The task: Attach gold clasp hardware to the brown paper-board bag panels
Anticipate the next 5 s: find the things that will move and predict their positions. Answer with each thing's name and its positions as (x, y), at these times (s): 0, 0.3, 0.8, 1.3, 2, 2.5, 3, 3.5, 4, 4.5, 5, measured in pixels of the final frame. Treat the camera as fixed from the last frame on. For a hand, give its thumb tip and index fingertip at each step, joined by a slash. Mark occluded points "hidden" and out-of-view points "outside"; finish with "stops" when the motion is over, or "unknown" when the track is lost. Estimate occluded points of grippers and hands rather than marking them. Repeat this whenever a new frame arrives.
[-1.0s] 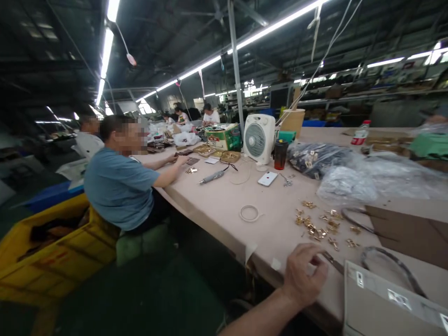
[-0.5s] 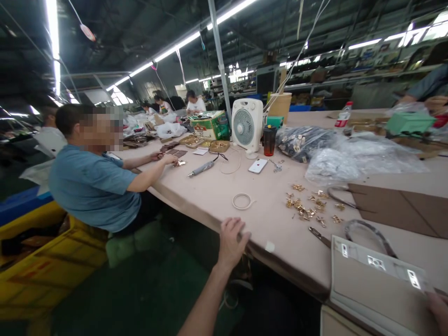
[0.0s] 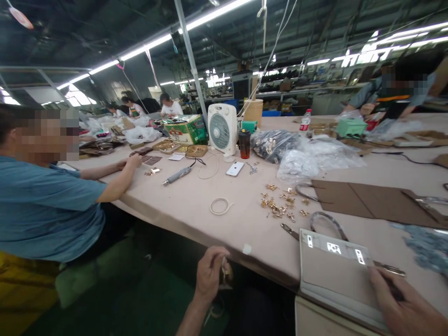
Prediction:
brown bag panel with beige lining: (337, 291) (339, 302) (337, 305) (337, 305) (337, 305) (342, 304) (339, 303) (341, 305) (340, 304) (335, 303) (335, 303)
piece of translucent tape: (224, 259) (256, 244) (313, 265) (319, 265) (311, 262) (313, 267) (313, 268) (316, 269) (311, 268) (304, 266) (304, 262)
left hand: (221, 254)/(226, 254) (261, 237)/(265, 231) (315, 265)/(322, 244) (319, 266)/(325, 270) (314, 258)/(312, 264) (317, 264)/(317, 271) (316, 264)/(317, 271) (319, 268)/(322, 273) (309, 271)/(319, 249) (304, 275)/(318, 247) (307, 271)/(313, 261)
right hand: (371, 277)/(371, 268) (376, 272)/(375, 269) (332, 278)/(322, 260) (328, 271)/(321, 270) (330, 284)/(324, 285) (381, 252)/(377, 255) (365, 249)/(364, 254) (355, 246)/(355, 240) (366, 240)/(364, 235) (312, 270)/(304, 256) (318, 267)/(310, 263)

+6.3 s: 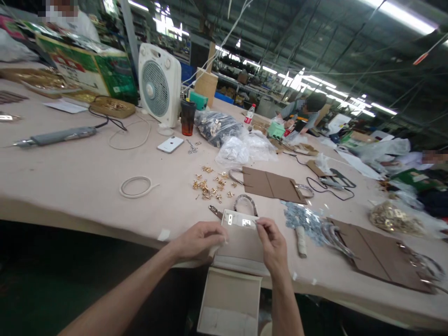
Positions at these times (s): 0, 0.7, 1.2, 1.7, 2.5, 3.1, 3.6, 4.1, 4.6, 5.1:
left hand: (224, 239)/(225, 243) (226, 240)/(226, 244) (226, 239)/(227, 243) (228, 240)/(230, 244) (225, 239)/(228, 217) (220, 246)/(232, 224) (225, 240)/(226, 244) (225, 243)/(226, 247) (225, 240)/(222, 247) (223, 233)/(221, 239)
right hand: (259, 226)/(256, 225) (247, 218)/(245, 222) (247, 217)/(245, 222) (245, 218)/(243, 211) (259, 219)/(263, 209) (226, 242)/(223, 244) (230, 239)/(227, 243) (227, 243)/(227, 245) (227, 241)/(226, 244) (240, 243)/(238, 243)

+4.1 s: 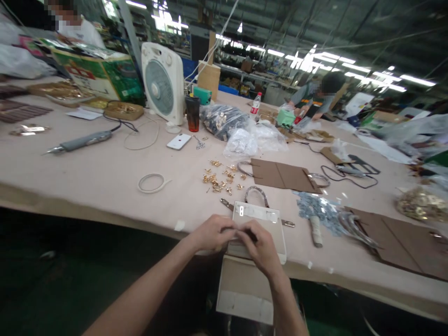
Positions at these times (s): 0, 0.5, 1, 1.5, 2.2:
piece of translucent tape: (235, 231) (235, 231) (240, 231) (240, 209) (240, 209)
left hand: (236, 234)/(237, 238) (236, 231)/(233, 238) (233, 225)/(232, 231) (236, 233)/(236, 238) (236, 233)/(235, 239)
right hand: (238, 234)/(238, 236) (238, 233)/(237, 235) (250, 234)/(249, 234) (242, 209)/(241, 212) (239, 209)/(242, 199)

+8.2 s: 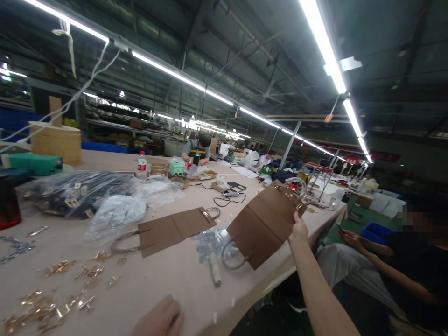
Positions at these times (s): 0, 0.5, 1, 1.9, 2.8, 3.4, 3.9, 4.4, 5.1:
brown bag panel with beige lining: (265, 224) (258, 232) (250, 242) stops
brown bag panel with handles: (175, 229) (175, 229) (175, 229) (177, 223) (144, 293) outside outside hidden hidden
small gold clasp: hidden hidden hidden hidden hidden hidden hidden (63, 323) (56, 328)

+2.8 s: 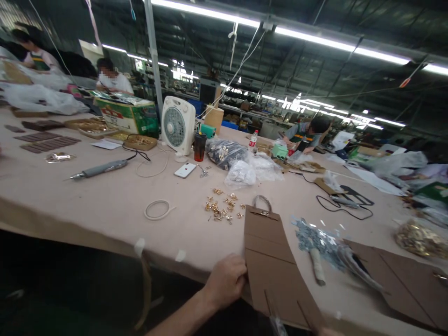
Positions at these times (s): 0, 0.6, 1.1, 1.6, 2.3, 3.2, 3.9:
brown bag panel with handles: (278, 239) (263, 293) (264, 292) (259, 274) stops
thin white tape roll: (158, 209) (158, 209) (158, 209) (158, 209) (158, 209) (189, 222) (184, 222)
small gold clasp: hidden hidden hidden (231, 218) (227, 219) (202, 224) (201, 227)
left hand: (243, 277)/(252, 280) (259, 276)/(263, 277) (253, 267)/(258, 270) (247, 253)/(246, 267) (195, 219)/(196, 214) (191, 234)/(198, 225) (196, 230)/(204, 229)

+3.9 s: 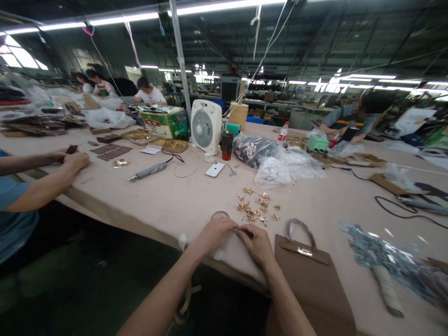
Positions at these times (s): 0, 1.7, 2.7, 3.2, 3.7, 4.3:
thin white tape roll: (220, 220) (204, 214) stops
small gold clasp: (237, 228) (292, 234) (295, 229) stops
left hand: (233, 230)/(241, 230) (265, 221)/(270, 227) (295, 229)/(297, 228) (294, 227)/(297, 227) (296, 229)/(293, 223) (293, 230)/(287, 220)
right hand: (240, 231)/(237, 230) (295, 228)/(294, 226) unknown

